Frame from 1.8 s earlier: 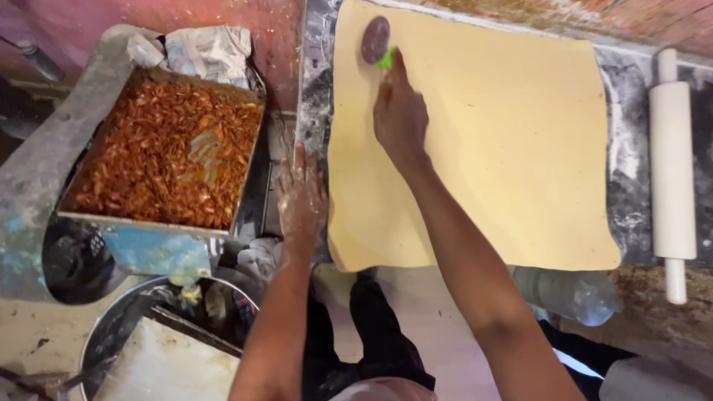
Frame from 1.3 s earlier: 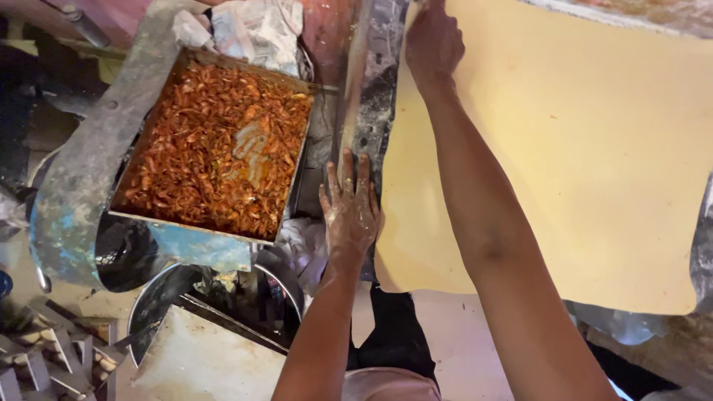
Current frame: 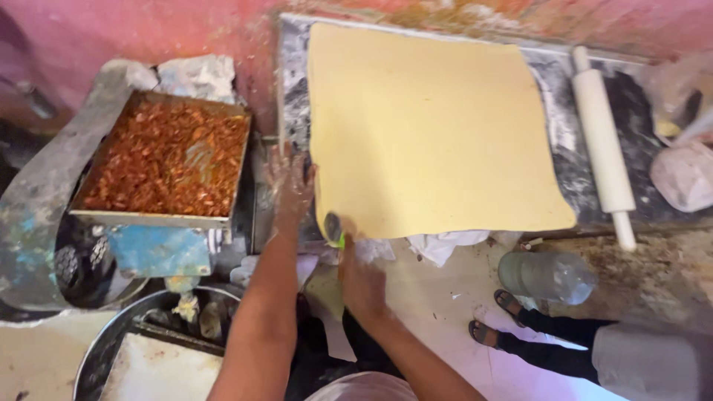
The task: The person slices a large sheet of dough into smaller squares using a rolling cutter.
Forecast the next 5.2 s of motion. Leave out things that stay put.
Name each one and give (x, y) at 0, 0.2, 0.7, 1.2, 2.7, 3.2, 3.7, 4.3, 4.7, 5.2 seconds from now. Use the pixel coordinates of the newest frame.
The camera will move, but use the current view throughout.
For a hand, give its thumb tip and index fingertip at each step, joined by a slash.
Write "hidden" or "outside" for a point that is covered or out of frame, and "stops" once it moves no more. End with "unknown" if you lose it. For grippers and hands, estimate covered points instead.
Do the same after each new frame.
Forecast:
rolling cutter with green handle: (338, 235) (347, 273) (460, 232) (339, 271) (273, 263) (272, 261) (341, 280) (424, 291) (451, 287) (487, 281)
bunch of thin dough trimmings: hidden hidden (302, 232) (290, 287) (308, 290) (313, 285) (329, 295) (424, 320) (471, 314) (465, 306)
left hand: (313, 167)/(304, 153) (310, 178)/(306, 172) (278, 225)/(274, 225) (291, 281)/(287, 284) (299, 283)/(287, 282) (315, 268)/(310, 273) (322, 289)/(320, 290) (407, 300)/(400, 306) (477, 295)/(469, 296) (470, 290)/(465, 295)
right hand: (342, 262)/(354, 231) (356, 291)/(360, 261) (475, 257)/(472, 233) (362, 273)/(342, 254) (297, 263)/(275, 247) (294, 263)/(275, 246) (362, 281)/(343, 267) (443, 291)/(424, 278) (473, 288)/(454, 274) (510, 282)/(491, 269)

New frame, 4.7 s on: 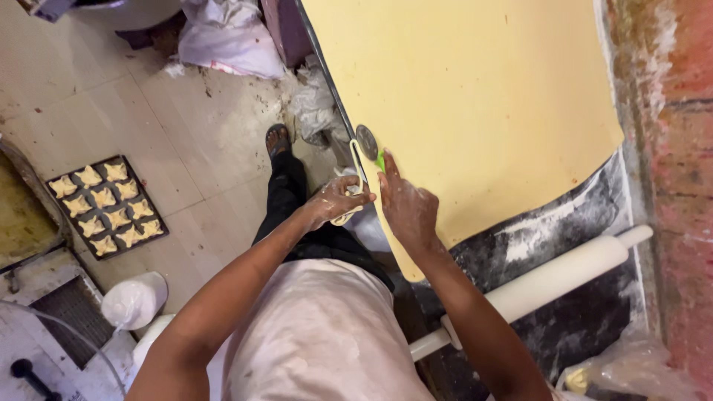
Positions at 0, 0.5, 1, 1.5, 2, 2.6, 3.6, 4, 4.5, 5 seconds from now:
rolling cutter with green handle: (373, 153) (394, 197) (446, 296) outside outside (622, 219) (531, 71) (505, 68) outside outside
bunch of thin dough trimmings: (351, 200) (355, 191) (361, 212) (586, 232) (582, 280) (604, 336) stops
left hand: (374, 198)/(369, 198) (376, 191)/(369, 193) (393, 225)/(388, 224) outside/(709, 320) outside/(707, 352) outside outside outside outside outside
right hand: (380, 179)/(389, 151) (402, 223)/(409, 195) (462, 322)/(457, 293) outside outside (614, 245)/(599, 222) (511, 96)/(506, 81) (486, 76)/(483, 73) outside outside

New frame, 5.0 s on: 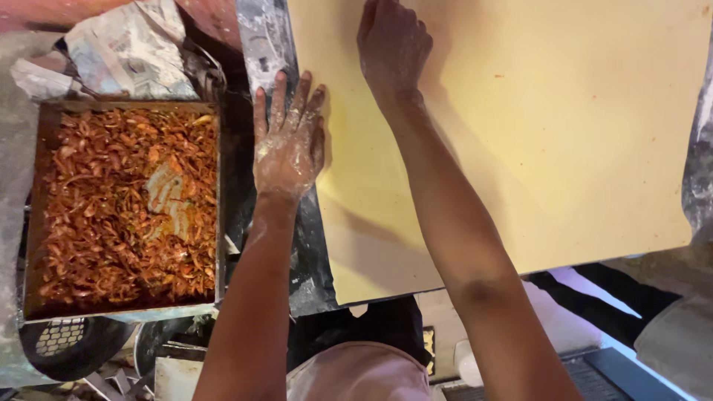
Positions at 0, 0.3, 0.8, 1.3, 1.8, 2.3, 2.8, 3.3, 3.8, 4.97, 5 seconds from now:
rolling cutter with green handle: (404, 34) (393, 14) outside (373, 69) (378, 170) (391, 259) (442, 297) hidden hidden (432, 162) (434, 167)
left hand: (317, 121)/(320, 86) (317, 124)/(319, 86) (328, 129)/(318, 92) (335, 135)/(311, 91) (328, 135)/(302, 93) (327, 137)/(301, 94) (325, 135)/(301, 95) (327, 131)/(307, 95) (330, 137)/(311, 103) (325, 135)/(301, 97) (325, 135)/(301, 97)
right hand: outside/(382, 13) outside (374, 15)/outside (371, 105)/(394, 66) (375, 204)/(395, 173) (388, 288)/(406, 264) (445, 334)/(464, 309) (459, 21)/(466, 35) (445, 9)/(449, 33) (429, 191)/(451, 162) (430, 198)/(452, 169)

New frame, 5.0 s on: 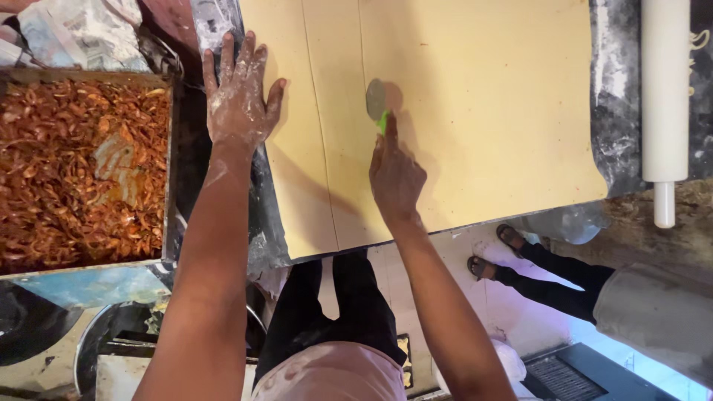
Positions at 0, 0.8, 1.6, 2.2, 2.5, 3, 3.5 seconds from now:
rolling cutter with green handle: (380, 110) (391, 235) (412, 74) outside outside (422, 36) (418, 85)
right hand: (378, 141)/(395, 111) (392, 261)/(405, 239) outside outside outside (420, 65)/(438, 36) (417, 113)/(433, 86)

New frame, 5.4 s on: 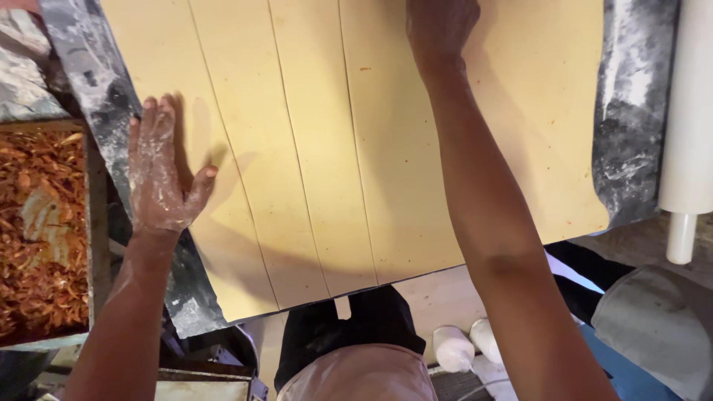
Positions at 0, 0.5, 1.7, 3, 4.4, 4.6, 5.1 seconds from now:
rolling cutter with green handle: hidden (424, 83) (429, 289) hidden (466, 268) (498, 247) hidden
left hand: (212, 160)/(165, 103) (218, 161)/(175, 110) (348, 237)/(365, 196) (178, 144)/(112, 94) (298, 141)/(283, 81) (346, 120)/(341, 62) (347, 106)/(328, 54)

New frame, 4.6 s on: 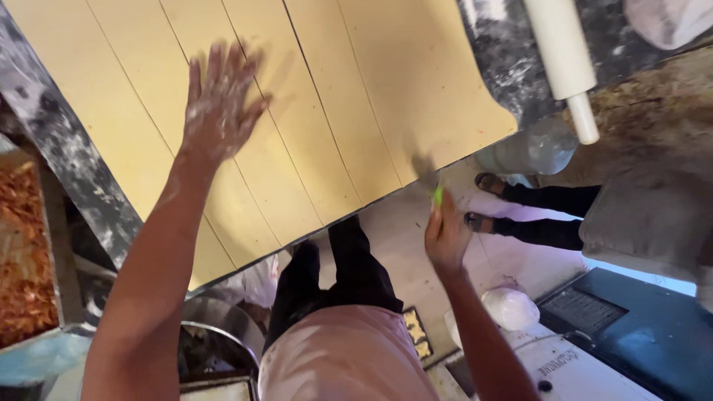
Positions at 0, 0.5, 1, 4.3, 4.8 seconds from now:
rolling cutter with green handle: (431, 184) hidden hidden outside (435, 8)

